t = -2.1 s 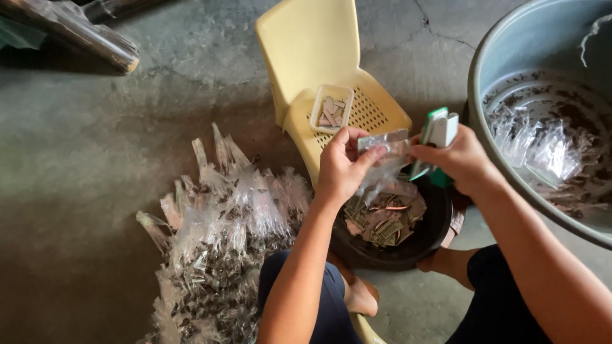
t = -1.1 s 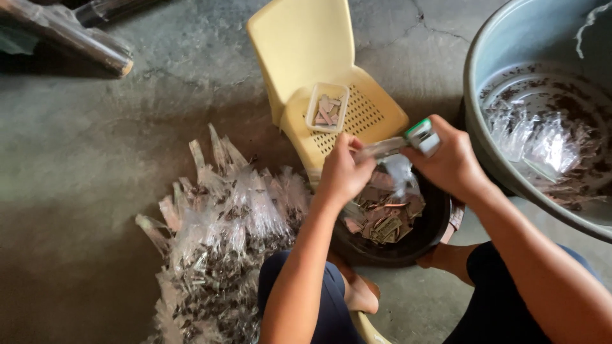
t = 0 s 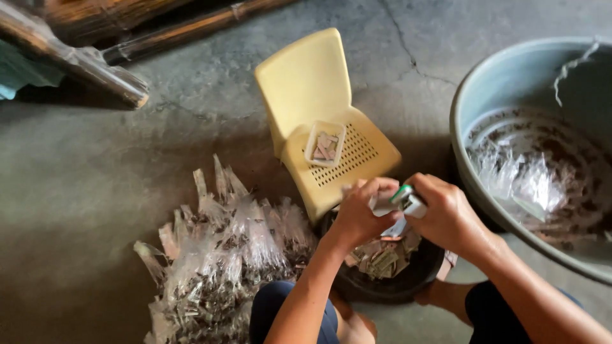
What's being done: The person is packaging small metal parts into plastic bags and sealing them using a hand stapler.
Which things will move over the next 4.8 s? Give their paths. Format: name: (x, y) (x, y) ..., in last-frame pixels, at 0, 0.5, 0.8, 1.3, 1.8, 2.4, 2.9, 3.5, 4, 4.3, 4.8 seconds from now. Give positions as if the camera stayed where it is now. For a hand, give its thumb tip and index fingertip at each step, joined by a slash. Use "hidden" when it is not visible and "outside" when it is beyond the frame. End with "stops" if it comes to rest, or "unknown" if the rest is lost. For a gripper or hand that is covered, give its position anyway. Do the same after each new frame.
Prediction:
green and white stapler: (408, 201) (522, 166) (514, 191) (507, 216) (432, 193) (403, 217) (386, 231) (302, 191) (284, 190) (297, 188) (261, 193)
bunch of clear bags with label: (386, 210) (450, 214) (490, 198) (530, 182) hidden hidden hidden hidden hidden hidden hidden
bunch of clear bags with label: hidden hidden hidden hidden hidden hidden hidden (204, 207) (219, 219) (245, 234) (253, 241)
left hand: (401, 217)/(396, 186) (423, 270)/(412, 254) (371, 258)/(378, 229) (363, 255)/(365, 230) (332, 236)/(328, 207) (265, 319)/(262, 310) (231, 215)/(231, 215) (209, 207)/(203, 212) (217, 241)/(188, 214) (248, 245)/(229, 223) (261, 231)/(251, 231)
right hand: (402, 222)/(407, 192) (492, 184)/(507, 166) unknown

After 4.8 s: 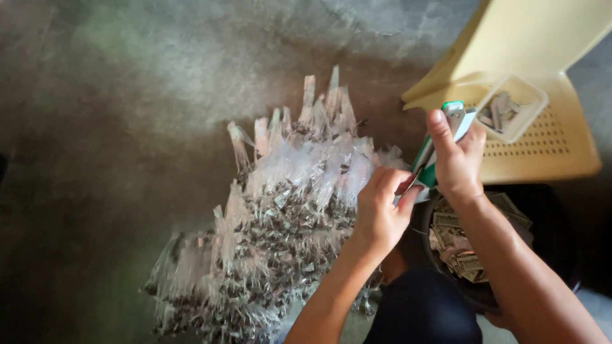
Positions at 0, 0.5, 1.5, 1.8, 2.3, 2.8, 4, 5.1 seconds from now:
green and white stapler: (443, 141) (452, 145) (486, 154) (483, 152) (511, 177) (541, 220) (555, 214) (555, 205)
bunch of clear bags with label: (409, 189) (420, 187) (454, 198) (453, 198) (453, 179) (483, 192) (535, 172) (542, 165)
left hand: (423, 184)/(415, 178) (420, 187)/(417, 176) (453, 190)/(451, 180) (450, 192)/(449, 183) (441, 181)/(455, 172) (512, 164)/(500, 164) (576, 174)/(536, 161) (591, 156)/(555, 150)
right hand: (436, 112)/(439, 130) (446, 119)/(445, 135) (493, 121)/(481, 148) (496, 115)/(478, 147) (565, 141)/(523, 137) (542, 234)/(532, 192) (558, 208)/(560, 181) (556, 207)/(569, 172)

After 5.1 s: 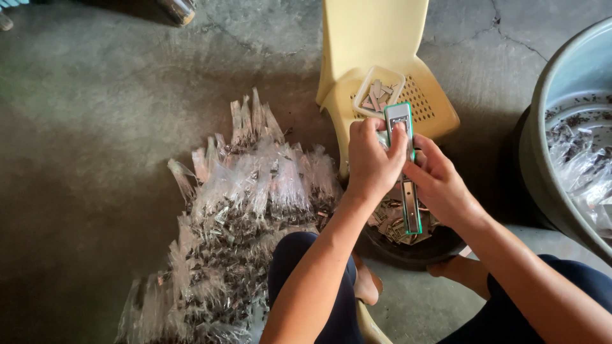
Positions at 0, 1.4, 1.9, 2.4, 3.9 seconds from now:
green and white stapler: (404, 167) (408, 176) (414, 171) (418, 170) (451, 121)
bunch of clear bags with label: (381, 141) hidden (381, 157) (382, 161) (379, 162)
left hand: (402, 126)/(387, 127) (409, 146)/(387, 130) (408, 139)/(391, 136) (392, 128)/(389, 132) (380, 161)/(374, 151)
right hand: (409, 169)/(409, 140) (414, 164)/(404, 142) (413, 157)/(411, 140) (416, 151)/(413, 143) (461, 100)/(454, 100)

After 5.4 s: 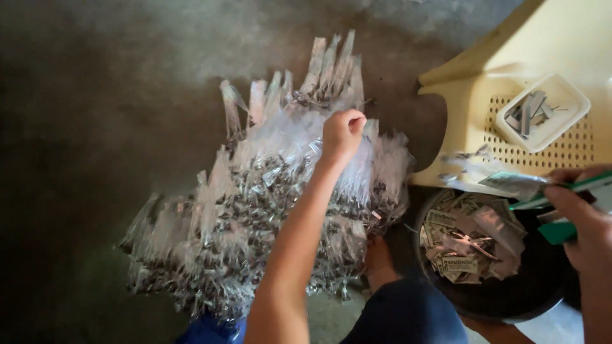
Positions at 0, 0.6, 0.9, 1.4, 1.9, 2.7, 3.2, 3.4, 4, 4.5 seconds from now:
green and white stapler: (569, 203) (567, 200) (547, 182) outside outside (552, 139) (559, 171) (553, 159) (553, 160) (549, 165)
bunch of clear bags with label: (497, 180) (484, 190) (473, 179) (529, 144) (568, 198) (484, 206) (488, 211) (491, 211) (492, 213) (485, 203)
small clear bag of metal parts: hidden (341, 151) (394, 130) (506, 140) hidden hidden hidden hidden hidden hidden
left hand: (365, 122)/(364, 120) (349, 152)/(348, 157) (380, 139)/(372, 146) (570, 206)/(523, 118) (578, 235)/outside (495, 188)/(488, 179) (495, 200)/(494, 192) (497, 198)/(496, 193) (530, 216)/(503, 194) (495, 194)/(492, 172)
right hand: (550, 203)/(565, 184) (540, 200)/(561, 184) (506, 186)/(523, 171) (602, 165)/outside outside (557, 97)/(537, 140) (603, 140)/(568, 141) (571, 126)/(550, 146) (559, 121)/(540, 152) (572, 131)/(535, 157)

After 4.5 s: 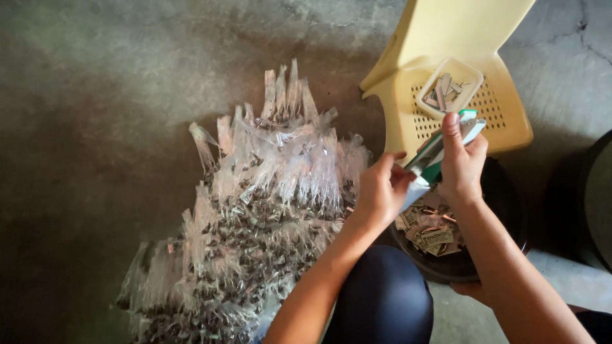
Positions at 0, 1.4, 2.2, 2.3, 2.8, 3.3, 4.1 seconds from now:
green and white stapler: (447, 143) (485, 159) (472, 160) (474, 158) (554, 166) (556, 142) (554, 158)
bunch of clear bags with label: (413, 186) (425, 152) (413, 157) (412, 158) (451, 159) (461, 132) (452, 166)
small clear bag of metal parts: hidden hidden (333, 135) (347, 117) (413, 56) (501, 104) hidden
left hand: (418, 177)/(410, 160) (315, 157)/(316, 153) (342, 157)/(332, 156) (347, 139)/(334, 141) (428, 87)/(412, 83) (504, 205)/(504, 151) (464, 161)/(460, 130)
right hand: (449, 113)/(437, 139) (469, 158)/(475, 140) (455, 164)/(463, 150) (454, 164)/(463, 149) (511, 170)/(532, 156) (503, 143)/(526, 128) (497, 162)/(524, 139)

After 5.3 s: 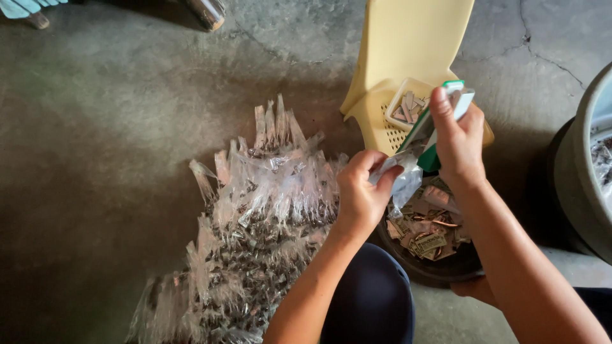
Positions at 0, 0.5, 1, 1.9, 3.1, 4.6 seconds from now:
green and white stapler: (438, 122) (444, 122) (447, 122) (449, 135) (545, 115) (594, 180)
bunch of clear bags with label: (402, 176) (399, 173) (404, 175) (407, 186) (374, 170) (399, 158)
left hand: (403, 166)/(390, 162) (401, 165)/(391, 164) (424, 170)/(406, 154) (418, 164)/(414, 154) (372, 156)/(367, 144) (407, 146)/(396, 131)
right hand: (441, 87)/(434, 114) (448, 84)/(436, 118) (436, 87)/(437, 121) (449, 100)/(444, 135) (597, 97)/(567, 95) outside/(580, 146)

